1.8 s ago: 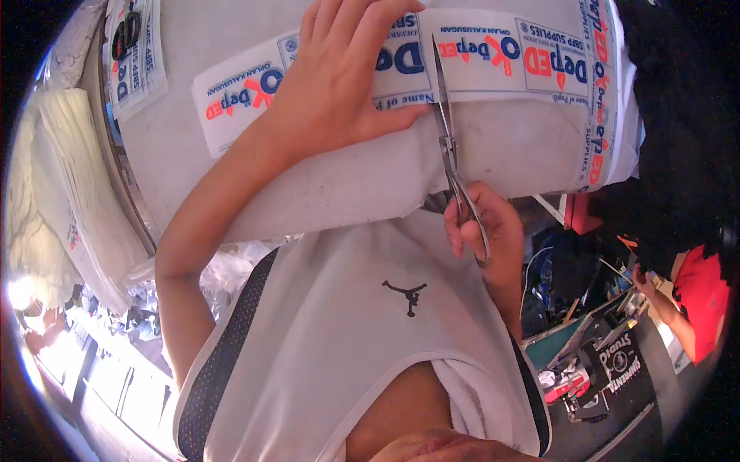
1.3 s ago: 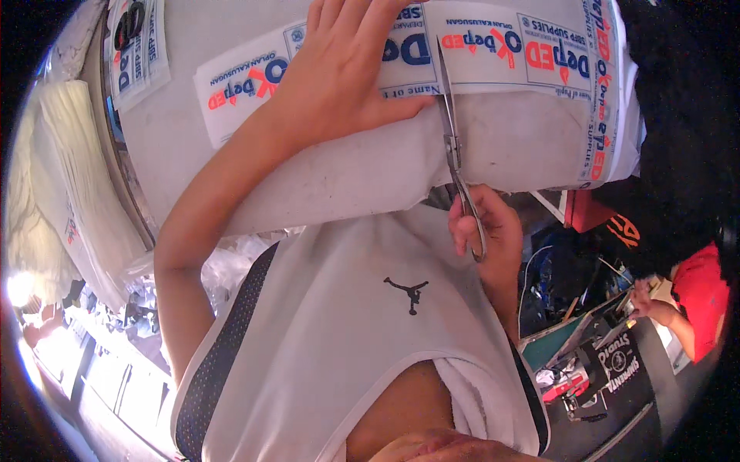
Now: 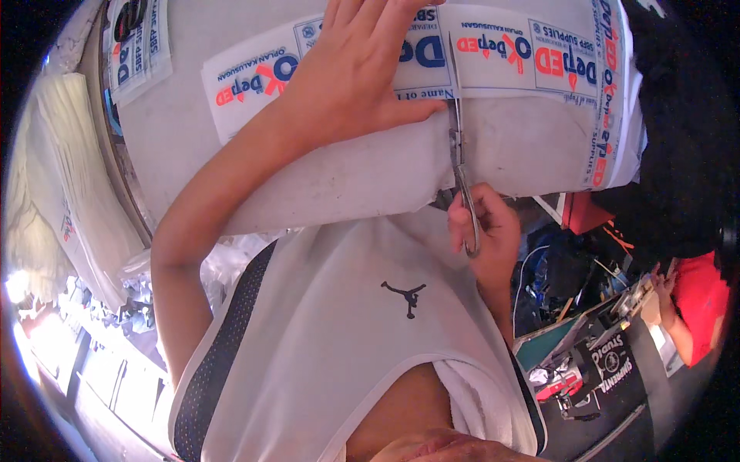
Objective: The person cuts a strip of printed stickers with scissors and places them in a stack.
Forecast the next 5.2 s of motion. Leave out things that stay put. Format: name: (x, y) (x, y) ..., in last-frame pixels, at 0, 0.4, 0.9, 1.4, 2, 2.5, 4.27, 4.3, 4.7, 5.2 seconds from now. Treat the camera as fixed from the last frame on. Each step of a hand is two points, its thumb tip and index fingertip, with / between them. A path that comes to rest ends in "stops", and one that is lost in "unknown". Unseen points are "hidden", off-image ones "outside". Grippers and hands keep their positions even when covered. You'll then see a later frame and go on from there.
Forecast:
large silver scissors: (458, 144) (457, 128) (457, 127) (459, 124) (458, 113) (458, 106) (560, 119) (561, 119) (583, 135) (599, 161)
printed DepED sticker piece: (324, 67) (324, 67) (324, 65) (323, 66) (322, 66) (322, 62) (363, 61) (368, 57) (496, 64) (555, 63)
right hand: (448, 207)/(456, 210) (447, 197)/(457, 201) (450, 196)/(456, 199) (449, 193)/(458, 199) (450, 174)/(458, 185) (450, 162)/(459, 177) (554, 181)/(532, 175) (554, 181)/(532, 175) (582, 204)/(538, 174) (593, 234)/(551, 199)

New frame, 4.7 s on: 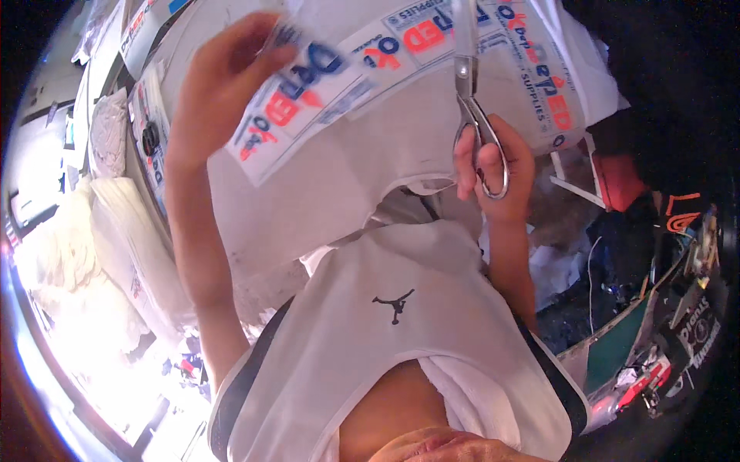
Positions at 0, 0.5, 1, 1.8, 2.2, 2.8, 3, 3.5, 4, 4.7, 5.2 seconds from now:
large silver scissors: (466, 83) (518, 97) (509, 86) (524, 47) (530, 49) (526, 53) (518, 40) (518, 42) (510, 37) (518, 43) (508, 43)
printed DepED sticker piece: (298, 97) (410, 45) (411, 51) (414, 51) (417, 52) (160, 86) (159, 113) (141, 112) (152, 143) (152, 143) hidden
printed DepED sticker piece: (410, 42) (410, 42) (410, 42) (410, 42) (410, 42) (410, 42) (410, 42) (410, 42) (410, 42) (421, 49) (151, 134)
left hand: (296, 55)/(299, 33) outside (393, 49)/(371, 28) (390, 40)/(382, 17) (397, 42)/(383, 20) (155, 95)/(155, 89) (150, 113)/(149, 107) (132, 115)/(136, 105) (192, 96)/(169, 85) (405, 65)/(377, 28) (143, 131)/(122, 138)
right hand: (492, 149)/(462, 148) (548, 177)/(498, 167) (525, 155)/(506, 134) (533, 92)/(514, 98) (535, 93)/(515, 100) (531, 89)/(516, 101) (524, 87)/(508, 99) (530, 87)/(513, 99) (513, 91)/(506, 95) (523, 86)/(511, 100) (508, 91)/(497, 100)

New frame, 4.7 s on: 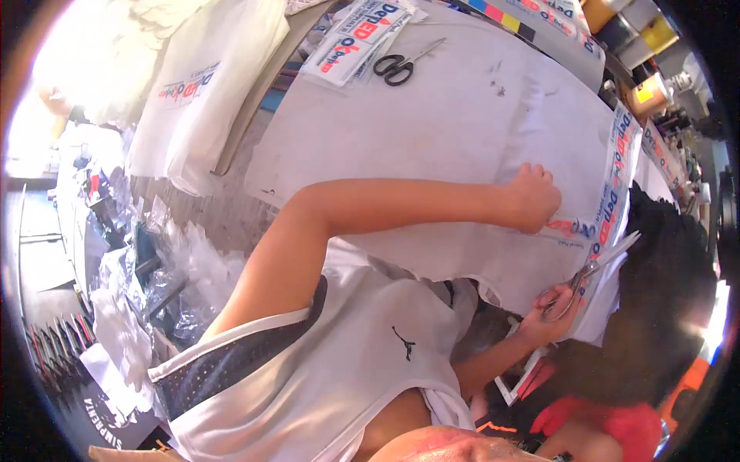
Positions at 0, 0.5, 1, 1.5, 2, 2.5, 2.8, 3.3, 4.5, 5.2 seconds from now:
large silver scissors: (590, 269) (586, 265) (586, 267) (586, 265) (582, 265) (582, 263) (580, 265) (579, 284) (560, 337) (555, 346)
printed DepED sticker piece: (548, 222) (356, 33) (366, 36) (366, 34) (359, 34) (367, 37) stops
small black-handled scissors: (402, 65) (402, 65) (402, 65) (402, 65) (402, 65) (436, 72) (363, 30) (353, 38) stops
printed DepED sticker strip: (612, 196) (612, 196) (612, 196) (612, 196) (612, 196) (612, 196) (612, 196) (612, 196) (594, 249) (611, 235)
left hand: (531, 219)/(542, 186) (356, 23)/outside (373, 40)/(351, 7) (389, 51)/(359, 26) (379, 46)/(349, 20) (419, 83)/(403, 61) (369, 32)/(346, 26) (561, 217)/(576, 198) (585, 266)/(601, 250) (573, 230)/(584, 225)
right hand: (571, 290)/(557, 290) (564, 286)/(550, 284) (563, 289)/(551, 290) (562, 288)/(551, 289) (559, 287)/(548, 289) (558, 285)/(549, 288) (553, 287)/(547, 288) (548, 316)/(539, 306) (535, 368)/(524, 348) (533, 377)/(522, 355)

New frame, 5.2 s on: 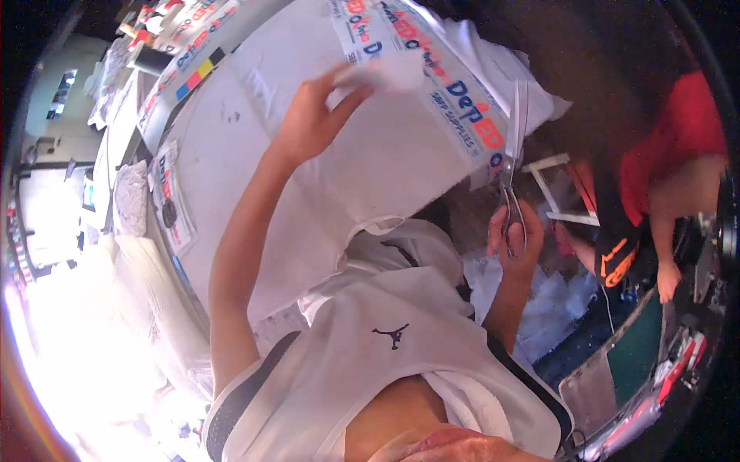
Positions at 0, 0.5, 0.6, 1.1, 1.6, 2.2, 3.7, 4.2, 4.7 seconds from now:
large silver scissors: (509, 171) (376, 233) (361, 235) (365, 223) (367, 217) (358, 216) (369, 215) (360, 209) (371, 212)
printed DepED sticker strip: (376, 55) (289, 175) (288, 174) (287, 182) (295, 188) (286, 197) (295, 198) stops
left hand: (363, 100)/(366, 83) (214, 242)/(224, 238) (203, 241)/(213, 234) (306, 162)/(303, 129) (298, 164)/(298, 143) (298, 133)/(308, 138) (281, 159)/(299, 143) (280, 161)/(300, 145) (287, 170)/(285, 161)
right hand: (521, 225)/(499, 215) (421, 289)/(411, 273) (402, 286)/(396, 274) (384, 271)/(395, 264) (386, 272)/(396, 260) (375, 266)/(391, 257) (387, 259)/(398, 257) (380, 254)/(392, 251) (388, 260)/(399, 259)

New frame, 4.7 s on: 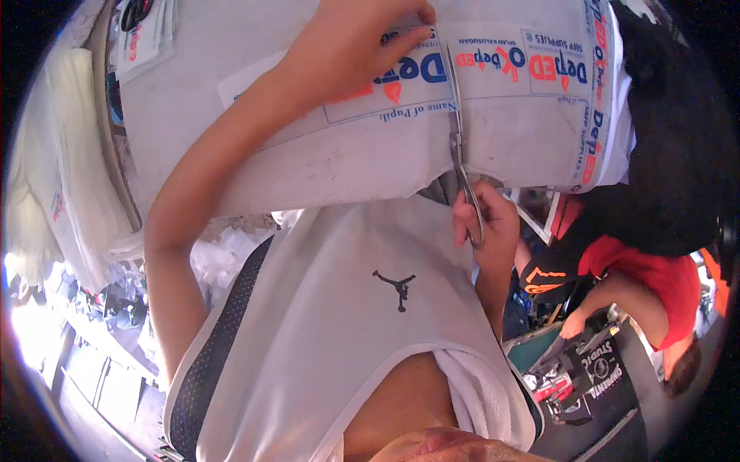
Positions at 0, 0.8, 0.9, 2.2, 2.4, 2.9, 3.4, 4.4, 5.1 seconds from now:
large silver scissors: (457, 141) (455, 135) (454, 134) (550, 173) (566, 185) (555, 176) (617, 156) (581, 75) (587, 84)
printed DepED sticker strip: (399, 74) (395, 80) (397, 80) (406, 86) (505, 95) (520, 76) (526, 81) outside outside
printed DepED sticker piece: (523, 64) (523, 64) (523, 64) (523, 64) (523, 64) (596, 114) (592, 112) outside hidden
left hand: (423, 31)/(423, 17) (419, 38)/(428, 24) (419, 39)/(430, 25) (464, 57)/(473, 40) (569, 74)/(563, 57) (506, 71)/(502, 28) (512, 89)/(509, 42) outside outside
right hand: (451, 207)/(458, 209) (449, 193)/(454, 199) (443, 196)/(453, 198) (545, 243)/(519, 221) (559, 254)/(531, 225) (556, 242)/(521, 216) (604, 247)/(566, 193) (568, 125)/(572, 117) (594, 154)/(560, 128)

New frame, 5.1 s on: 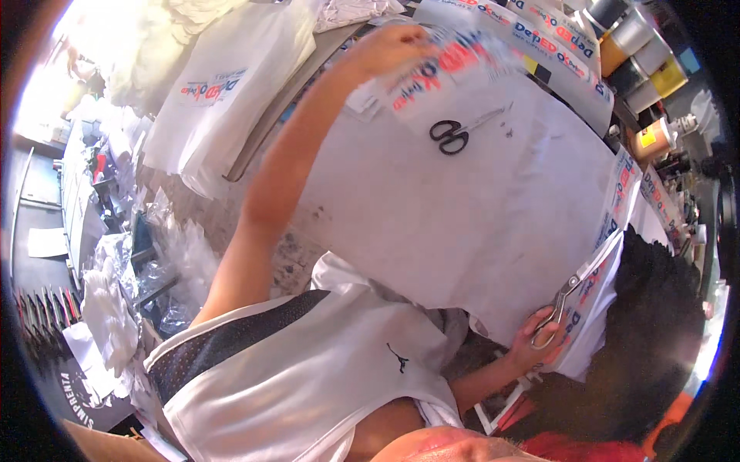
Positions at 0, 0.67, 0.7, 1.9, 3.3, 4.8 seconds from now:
large silver scissors: (572, 283) (565, 280) (564, 279) (554, 277) (554, 388) (440, 287)
small black-handled scissors: (460, 132) (460, 132) (460, 132) (407, 62) hidden hidden
printed DepED sticker strip: (445, 69) (391, 63) stops
printed DepED sticker piece: (453, 64) (397, 59) (395, 58) hidden hidden hidden
long printed DepED sticker strip: (608, 229) (608, 229) (608, 229) (608, 229) (569, 292) (450, 178)
left hand: (435, 57)/(425, 57) (414, 71)/(378, 36) (412, 71)/(377, 34) (420, 82)/(406, 61) (504, 280)/(533, 293) (394, 190)/(403, 167)
right hand: (560, 327)/(543, 313) (553, 323)/(537, 312) (552, 322)/(536, 311) (538, 315)/(527, 310) (522, 421)/(514, 397) (435, 336)/(448, 334)

